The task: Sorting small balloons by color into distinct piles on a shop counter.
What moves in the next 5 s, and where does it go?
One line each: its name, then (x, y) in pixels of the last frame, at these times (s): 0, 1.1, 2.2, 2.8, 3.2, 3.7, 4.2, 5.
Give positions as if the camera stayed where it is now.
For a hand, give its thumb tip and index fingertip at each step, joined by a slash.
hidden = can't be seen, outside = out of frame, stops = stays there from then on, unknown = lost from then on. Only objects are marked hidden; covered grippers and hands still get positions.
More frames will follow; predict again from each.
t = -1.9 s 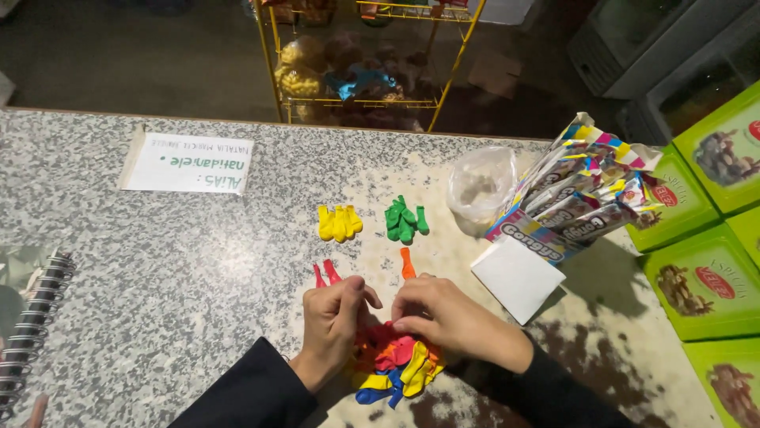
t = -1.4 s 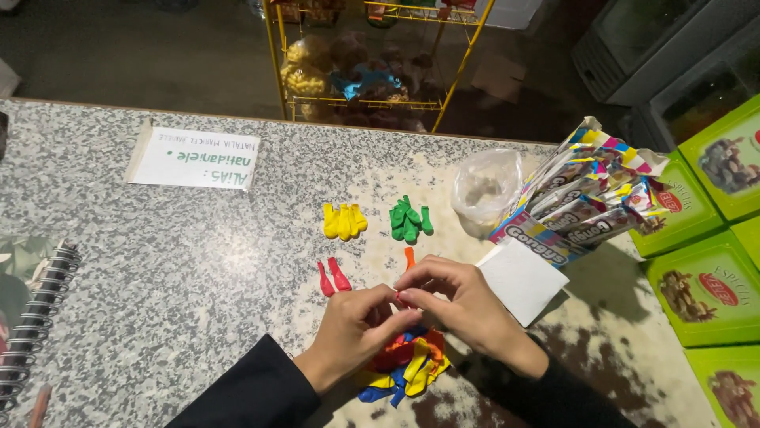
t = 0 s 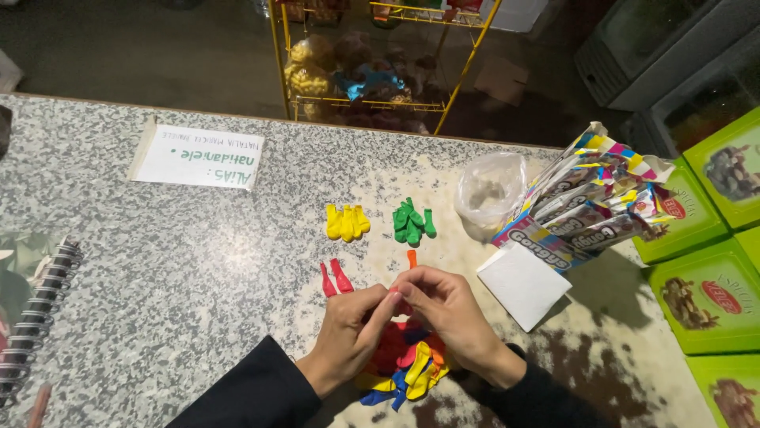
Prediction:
red balloon: (395, 290) hidden (409, 279) (349, 279) stops
blue balloon: hidden hidden hidden hidden hidden (409, 337) (413, 335) (401, 292)
left hand: (397, 297)/(393, 322) (405, 304)/(388, 332) (433, 370)/(389, 374) (431, 386)/(391, 376) (432, 386)/(395, 373) (373, 314)/(385, 332) (370, 290)/(378, 322) (414, 315)/(404, 322)
right hand: (400, 288)/(393, 291) (410, 307)/(402, 307) (409, 268)/(407, 265) (355, 261)/(351, 268) (353, 286)/(350, 287) (387, 289)/(378, 280) (416, 345)/(427, 335) (402, 296)/(402, 291)

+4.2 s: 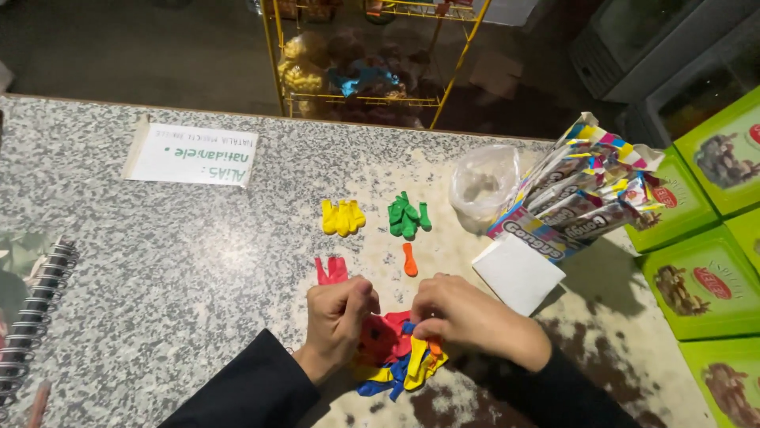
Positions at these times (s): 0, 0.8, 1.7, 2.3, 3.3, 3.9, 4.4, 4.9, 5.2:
blue balloon: (408, 328) (396, 285) (413, 298) (383, 277) (397, 273) (394, 282) (364, 236) (276, 261) (277, 262)
left hand: (365, 284)/(373, 316) (409, 308)/(399, 316) (414, 322)/(394, 343) (385, 286)/(375, 309) (382, 286)/(379, 306) (404, 304)/(408, 304) (420, 338)/(401, 338) (413, 349)/(388, 348) (409, 336)/(380, 349)
right hand: (413, 338)/(423, 328) (397, 289)/(397, 285) (420, 271)/(429, 267) (397, 277)/(402, 270) (417, 261)/(411, 258) (396, 286)/(396, 285) (361, 239)/(372, 230) (281, 249)/(272, 224) (355, 231)/(352, 214)

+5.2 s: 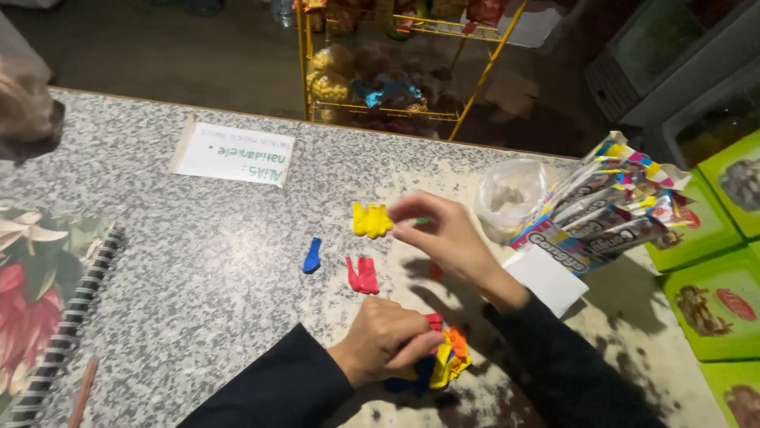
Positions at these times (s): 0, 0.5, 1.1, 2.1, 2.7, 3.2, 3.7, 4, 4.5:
red balloon: hidden hidden hidden (444, 305) (435, 287) (432, 271) (433, 276) (441, 278) (442, 284)
heap of mixed-color balloons: (439, 359) (445, 356) (465, 348) (450, 350) stops
left hand: (442, 333)/(412, 345) (424, 301)/(423, 308) (451, 323)/(449, 296) (457, 319)/(460, 289) (432, 295)/(438, 290) (424, 287)/(428, 268) (433, 296)/(439, 299) (423, 290)/(425, 304) (443, 310)/(445, 310)
right hand: (390, 232)/(388, 215) (434, 328)/(431, 317) (446, 330)/(442, 315) (455, 305)/(449, 305) (432, 312)/(428, 299) (429, 286)/(425, 285) (435, 292)/(428, 287) (450, 268)/(446, 269) (435, 294)/(428, 297)

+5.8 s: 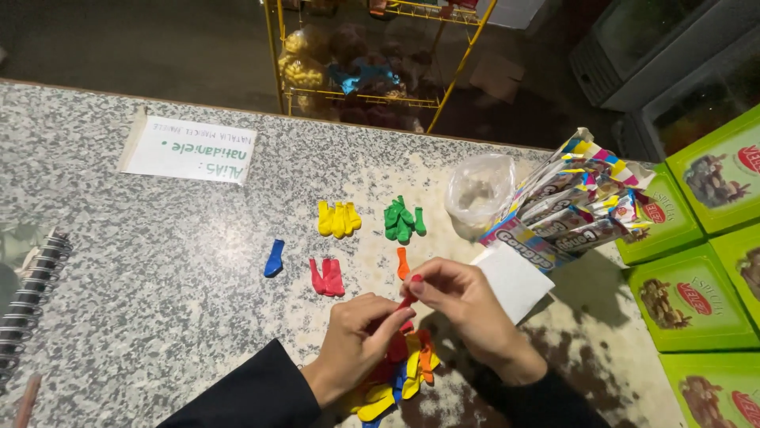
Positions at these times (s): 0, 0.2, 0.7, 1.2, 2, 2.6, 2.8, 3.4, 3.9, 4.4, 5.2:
red balloon: (410, 296) (406, 294) (405, 252) (330, 289) (330, 283) stops
red balloon: hidden hidden hidden hidden (384, 328) (394, 282) (390, 288) (394, 293) (391, 301) (404, 296) (396, 306)
left hand: (412, 313)/(411, 324) (408, 309)/(410, 315) (429, 369)/(402, 372) (432, 388)/(399, 382) (359, 283)/(387, 321) (389, 288)/(386, 279) (402, 297)/(399, 288) (390, 296)/(398, 300) (408, 315)/(404, 312) (398, 315)/(392, 336) (395, 312)/(403, 317)
right hand: (409, 287)/(406, 291) (404, 289)/(402, 287) (407, 258)/(408, 241) (324, 279)/(319, 262) (390, 324)/(392, 319) (397, 286)/(398, 284) (391, 294)/(395, 287) (391, 300)/(386, 286) (389, 301)/(394, 307) (408, 279)/(408, 274) (396, 310)/(393, 304)

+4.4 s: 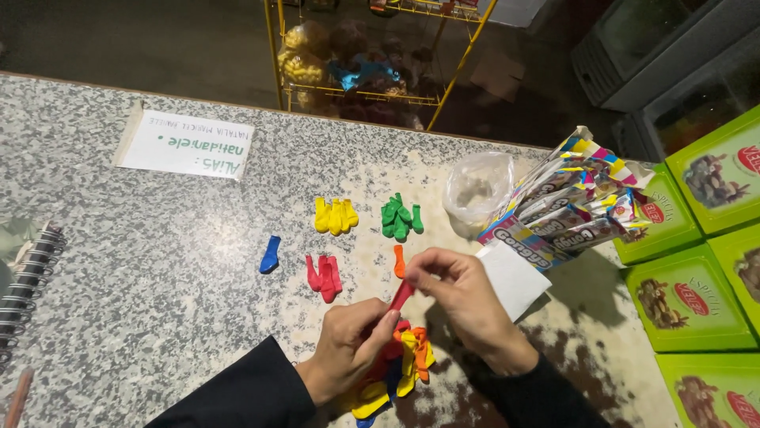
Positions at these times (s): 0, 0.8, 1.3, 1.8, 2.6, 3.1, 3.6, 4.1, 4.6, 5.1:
red balloon: (401, 295) (393, 304) (405, 312) (408, 316) (392, 293) (367, 289) (342, 277) stops
left hand: (394, 313)/(388, 334) (391, 310)/(399, 316) (410, 321)/(399, 331) (397, 309)/(377, 340) (383, 289)/(373, 327) (398, 359)/(379, 365) (402, 370)/(384, 377) (354, 308)/(383, 342) (345, 290)/(375, 332) (350, 292)/(377, 327)
right hand: (405, 277)/(405, 272) (393, 308)/(390, 302) (402, 313)/(400, 310) (417, 319)/(430, 305) (395, 291)/(401, 288) (372, 282)/(369, 280) (342, 266)/(342, 269) (396, 280)/(400, 280) (387, 338)/(388, 334) (384, 334)/(383, 325)

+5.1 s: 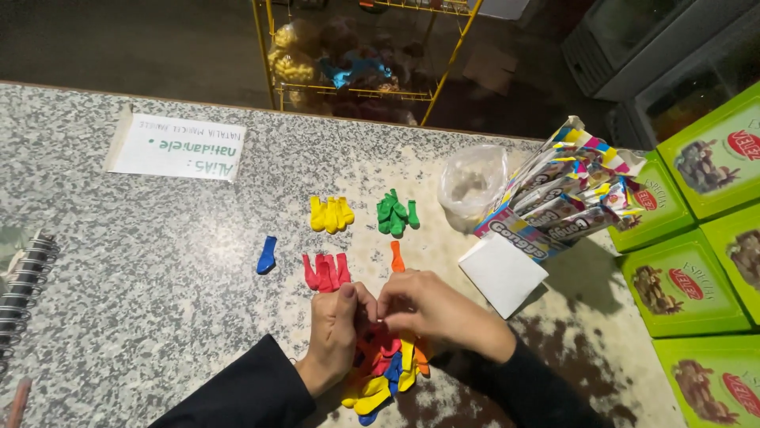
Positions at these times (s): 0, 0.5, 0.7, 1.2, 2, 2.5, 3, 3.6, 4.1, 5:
red balloon: (379, 327) (386, 330) (382, 294) (377, 289) (369, 287) (378, 285) (397, 301) (387, 291) (356, 288) (331, 276)
left hand: (347, 289)/(375, 323) (353, 287)/(373, 321) (379, 288)/(379, 293) (385, 291)/(377, 313) (369, 286)/(373, 311) (381, 294)/(377, 309) (371, 291)/(367, 327) (381, 288)/(370, 322) (424, 373)/(381, 368) (368, 287)/(356, 331)
right hand: (383, 330)/(382, 321) (384, 332)/(390, 325) (382, 293)/(378, 301) (378, 283)/(372, 283) (377, 292)/(362, 278) (380, 293)/(374, 285) (416, 309)/(410, 292) (389, 293)/(385, 291) (364, 277)/(367, 280) (403, 295)/(403, 289)

